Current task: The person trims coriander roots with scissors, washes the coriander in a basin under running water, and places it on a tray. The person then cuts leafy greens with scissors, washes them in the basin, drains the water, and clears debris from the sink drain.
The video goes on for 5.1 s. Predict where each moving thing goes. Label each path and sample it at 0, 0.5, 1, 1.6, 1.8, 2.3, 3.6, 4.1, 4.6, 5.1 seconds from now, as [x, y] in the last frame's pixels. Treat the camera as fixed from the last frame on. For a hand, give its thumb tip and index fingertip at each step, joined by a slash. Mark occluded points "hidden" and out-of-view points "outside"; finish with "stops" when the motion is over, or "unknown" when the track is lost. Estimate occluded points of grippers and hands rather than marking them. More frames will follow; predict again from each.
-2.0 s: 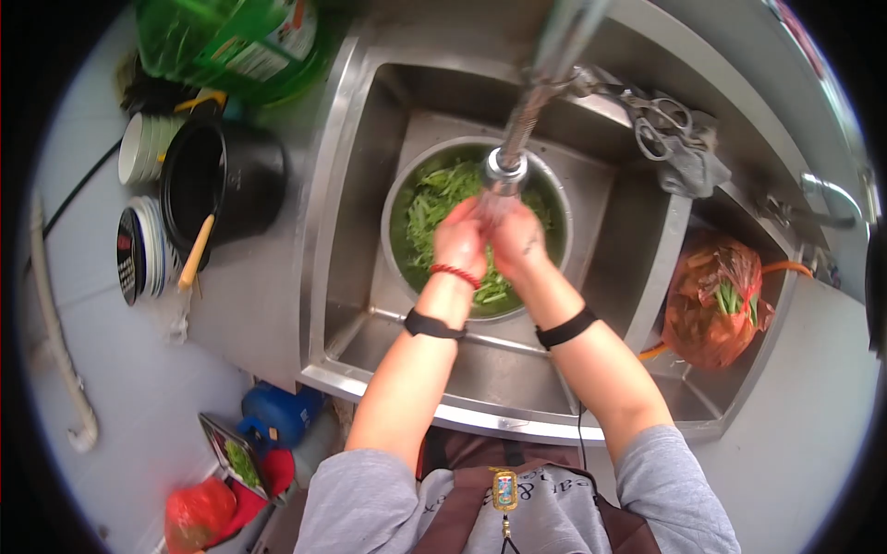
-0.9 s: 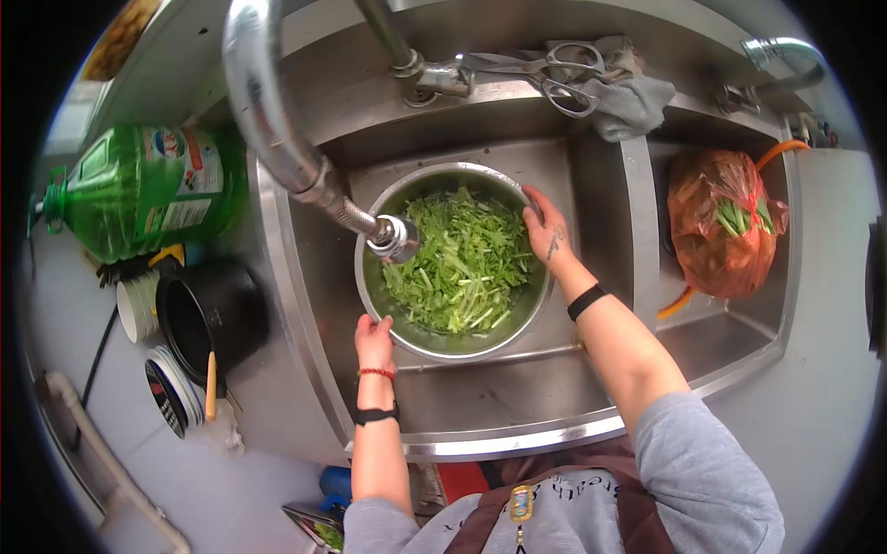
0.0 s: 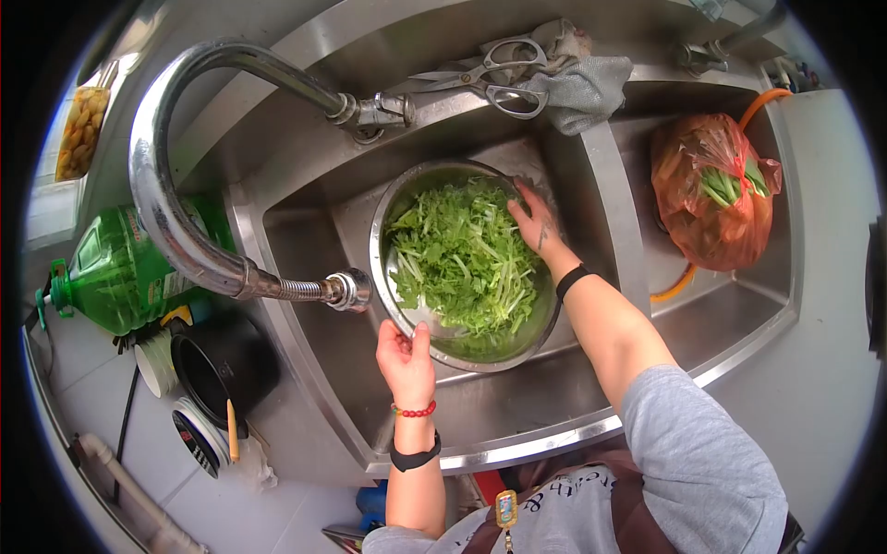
steel basin of leafy greens: [464, 266] [467, 262] [472, 256] [477, 267] [480, 286] [485, 347] [531, 371] [550, 354] [535, 340] [499, 366]
left hand: [421, 322]/[416, 328] [427, 316]/[420, 317] [436, 303]/[429, 307] [455, 324]/[448, 330] [466, 366]/[454, 367] [485, 473]/[475, 459] [589, 495]/[578, 480] [660, 459]/[645, 442] [650, 439]/[632, 422] [583, 483]/[567, 469]
right hand: [510, 203]/[518, 180] [509, 204]/[521, 180] [510, 205]/[522, 181] [515, 213]/[526, 192] [516, 223]/[527, 201] [517, 274]/[525, 242] [513, 299]/[512, 280] [523, 289]/[516, 276] [514, 283]/[507, 272] [486, 308]/[493, 293]

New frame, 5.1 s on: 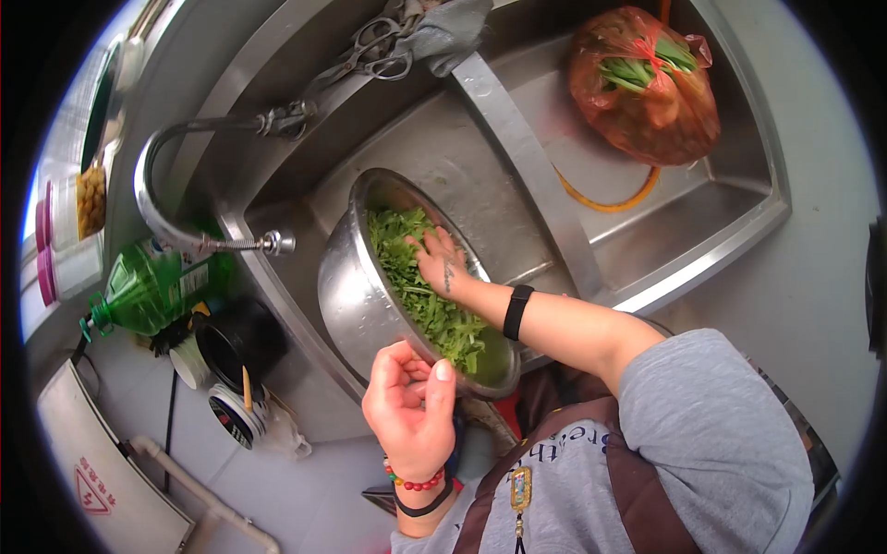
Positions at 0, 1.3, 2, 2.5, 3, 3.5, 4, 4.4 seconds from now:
steel basin of leafy greens: [416, 284] [339, 418] stops
metal sink drain strainer: hidden [408, 230] [408, 230] [408, 230] [410, 230] [386, 241] [396, 471] [423, 442]
left hand: [444, 365]/[423, 348] [326, 466]/[324, 462] [363, 491]/[360, 480] [371, 496]/[372, 488] [402, 512]/[401, 506] [443, 515]/[440, 511] [456, 517]/[453, 512] [496, 529]/[493, 526]
right hand: [407, 241]/[426, 231] [425, 258]/[419, 246] [413, 239]/[407, 229] [428, 255]/[423, 243] [426, 238]/[430, 235] [409, 241]/[408, 240] [438, 448]/[432, 454] [437, 423]/[436, 421]

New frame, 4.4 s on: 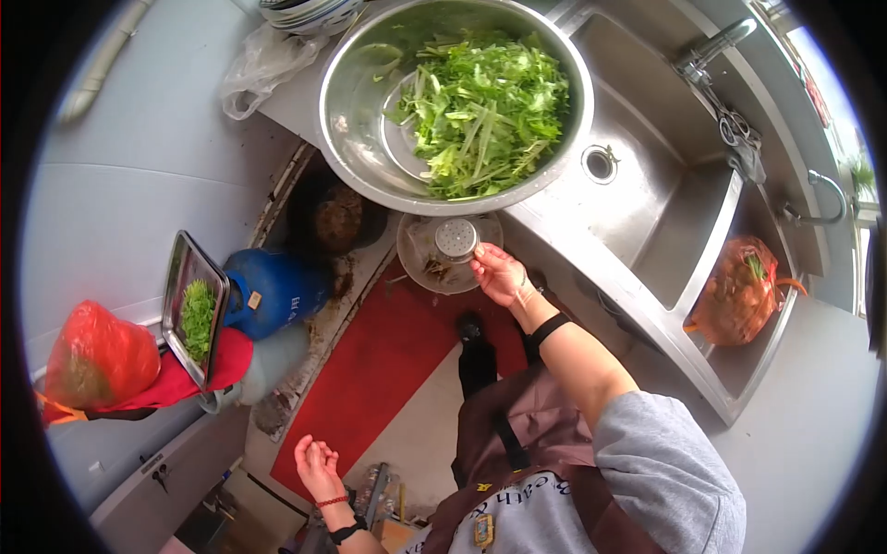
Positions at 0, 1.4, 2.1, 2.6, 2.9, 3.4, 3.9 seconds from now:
steel basin of leafy greens: [456, 105] [454, 103] [627, 141] [601, 139] [601, 137] [609, 135] [609, 135]
metal sink drain strainer: [456, 240] [616, 147] hidden hidden hidden hidden hidden
left hand: [313, 445]/[309, 438] [442, 214]/[429, 198] [604, 153]/[593, 147] [579, 161]/[574, 163] [578, 155]/[553, 157] [663, 225]/[653, 197] [605, 342]/[590, 357]
right hand: [478, 248]/[475, 246] [649, 137]/[658, 121] [745, 156]/[747, 138] [732, 280]/[732, 267] [736, 281]/[736, 268] [748, 296]/[748, 286] [710, 354]/[706, 344]

